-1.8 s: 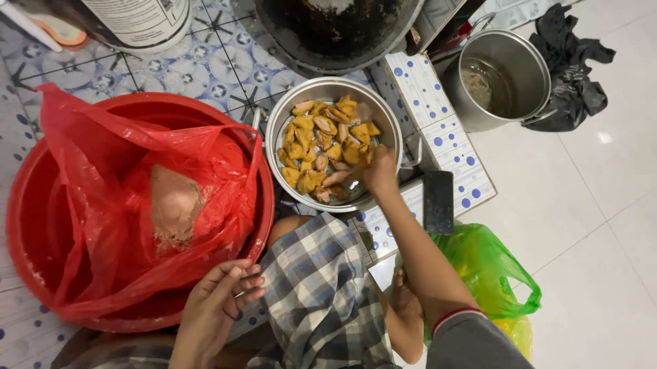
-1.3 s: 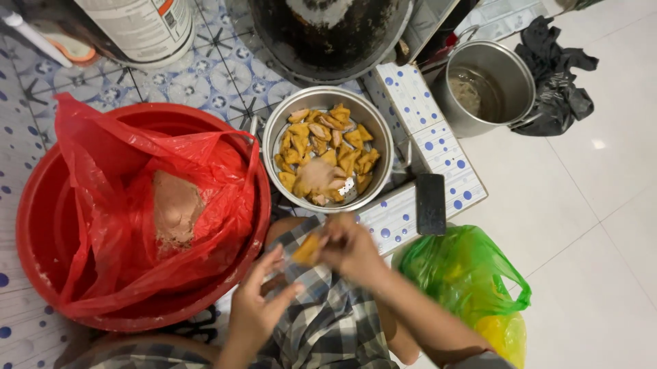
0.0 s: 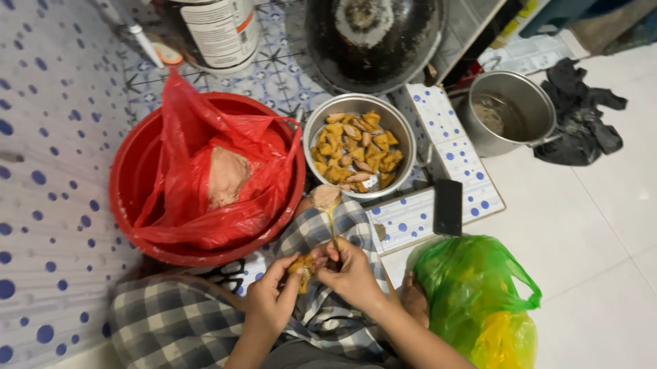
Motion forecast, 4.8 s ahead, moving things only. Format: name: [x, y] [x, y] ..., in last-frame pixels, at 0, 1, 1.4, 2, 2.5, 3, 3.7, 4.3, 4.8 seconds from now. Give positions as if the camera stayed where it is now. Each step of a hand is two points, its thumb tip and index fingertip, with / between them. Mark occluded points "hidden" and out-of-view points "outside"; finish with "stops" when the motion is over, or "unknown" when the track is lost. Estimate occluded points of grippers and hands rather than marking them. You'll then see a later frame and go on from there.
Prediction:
gold metal spoon: [330, 212] [314, 210] [298, 253] [294, 252] [302, 257] [325, 235] [281, 261] [240, 175] [237, 185]
fried tofu piece: [302, 271] [293, 277] [286, 255] [284, 258] [286, 258] [259, 246] [265, 251] [211, 228] [208, 225]
left hand: [297, 272]/[299, 256] [286, 274]/[286, 274] [276, 252]/[279, 250] [272, 253]/[278, 251] [270, 257]/[277, 249] [252, 257]/[248, 245] [260, 262]/[253, 251] [207, 237]/[200, 229] [203, 234]/[196, 225]
right hand: [317, 269]/[333, 261] [306, 270]/[322, 259] [320, 268]/[316, 274] [320, 271]/[309, 254] [335, 279]/[322, 263] [349, 268]/[337, 252] [309, 272]/[297, 272] [255, 180]/[256, 184] [254, 186]/[258, 189]

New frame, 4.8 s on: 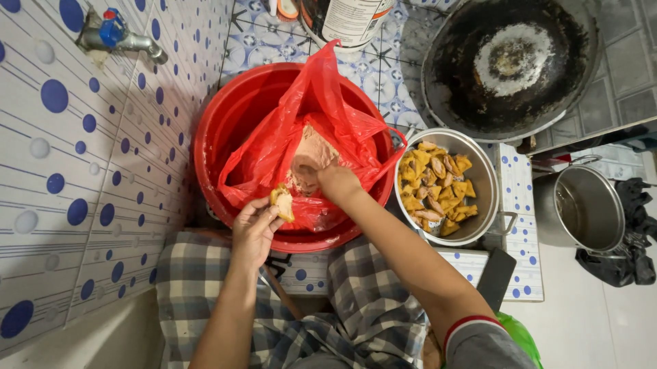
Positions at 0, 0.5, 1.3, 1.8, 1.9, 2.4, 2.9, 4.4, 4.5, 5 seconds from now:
gold metal spoon: [311, 170] [327, 172] [325, 229] [366, 226] [362, 232] [346, 252] [353, 253] [418, 229] [451, 208] [501, 183]
fried tofu piece: [282, 204] [280, 204] [305, 218] [292, 213] [300, 215] [323, 242] [312, 250] [413, 264] [438, 237] [484, 199]
left hand: [274, 211]/[270, 199] [272, 209]/[269, 200] [292, 218]/[296, 215] [281, 217]/[281, 215] [290, 223]/[288, 216] [315, 251]/[312, 235] [305, 248]/[307, 237] [351, 257]/[373, 272] [352, 258]/[364, 264] [331, 240]/[339, 237]
right hand: [328, 178]/[329, 182] [347, 180]/[340, 176] [356, 256]/[347, 243] [387, 264]/[384, 246] [388, 265]/[379, 249] [379, 275]/[362, 261] [394, 275]/[372, 262] [413, 274]/[417, 258] [441, 248]/[446, 240] [483, 202]/[488, 198]

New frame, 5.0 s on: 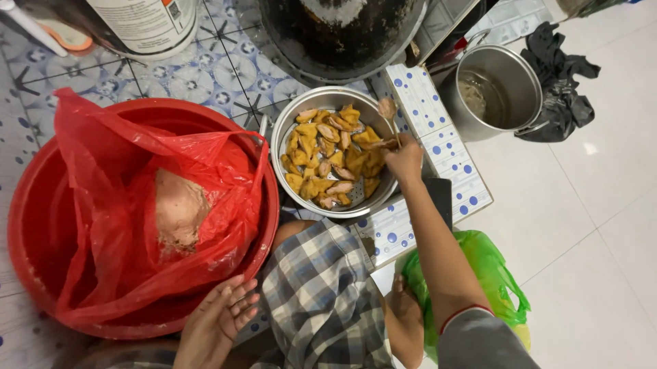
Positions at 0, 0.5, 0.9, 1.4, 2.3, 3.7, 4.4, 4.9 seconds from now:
gold metal spoon: [391, 120] [355, 123] [343, 164] [337, 172] [322, 192] [190, 236] [196, 199] [188, 206]
fried tofu piece: [383, 145] [362, 148] hidden hidden hidden hidden hidden hidden
fried tofu piece: hidden hidden hidden hidden [311, 249] [202, 272] [162, 274] [153, 276]
left hand: [228, 291]/[241, 277] [230, 288]/[242, 275] [234, 288]/[246, 276] [310, 242]/[318, 232] [308, 267]/[303, 241] [197, 275]/[198, 266] [163, 281]/[160, 273] [151, 283]/[149, 275]
right hand: [383, 149]/[387, 141] [362, 160]/[368, 133] [354, 177]/[356, 176] [392, 170]/[389, 157] [321, 238]/[332, 238] [209, 268]/[204, 261] [210, 200]/[210, 197] [208, 209]/[215, 211]

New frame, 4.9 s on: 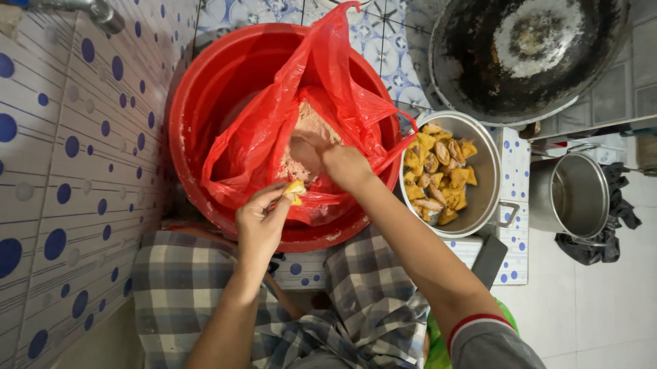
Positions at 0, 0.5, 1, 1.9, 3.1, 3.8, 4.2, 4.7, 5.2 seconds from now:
gold metal spoon: [316, 147] [322, 156] [337, 176] [319, 200] [350, 201] [335, 221] [342, 201] [321, 210] [326, 228]
fried tofu piece: [295, 192] [290, 189] [288, 186] [299, 193] [299, 183] [312, 204] [301, 197] [304, 202] [293, 200]
left hand: [291, 197]/[289, 189] [291, 194]/[287, 186] [284, 191]/[285, 181] [292, 196]/[294, 188] [296, 199]/[288, 181] [307, 206]/[303, 196] [297, 196]/[295, 194] [294, 199]/[294, 203] [279, 200]/[286, 193]
right hand: [332, 159]/[334, 164] [338, 162]/[334, 165] [369, 194]/[357, 184] [345, 226]/[336, 210] [376, 230]/[365, 215] [366, 240]/[354, 228] [367, 234]/[354, 219] [350, 238]/[335, 221] [354, 255]/[346, 239]

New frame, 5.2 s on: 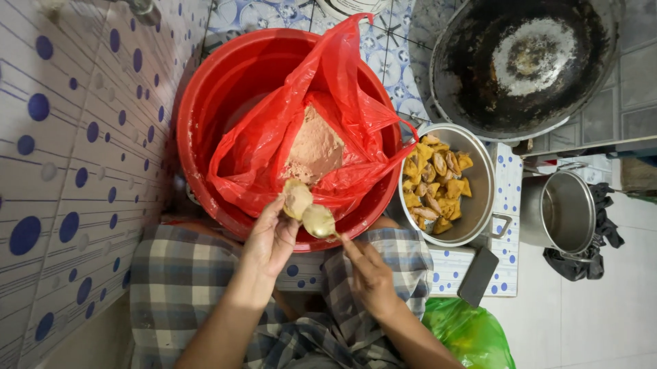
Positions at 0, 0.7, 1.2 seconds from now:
gold metal spoon: [327, 228] [339, 208] [336, 148]
fried tofu piece: [296, 200] [313, 208] [287, 185]
left hand: [282, 199]/[289, 193] [310, 206]/[308, 188] [277, 188]/[276, 180]
right hand: [353, 256]/[348, 239] [367, 234]/[356, 221] [358, 173]/[350, 160]

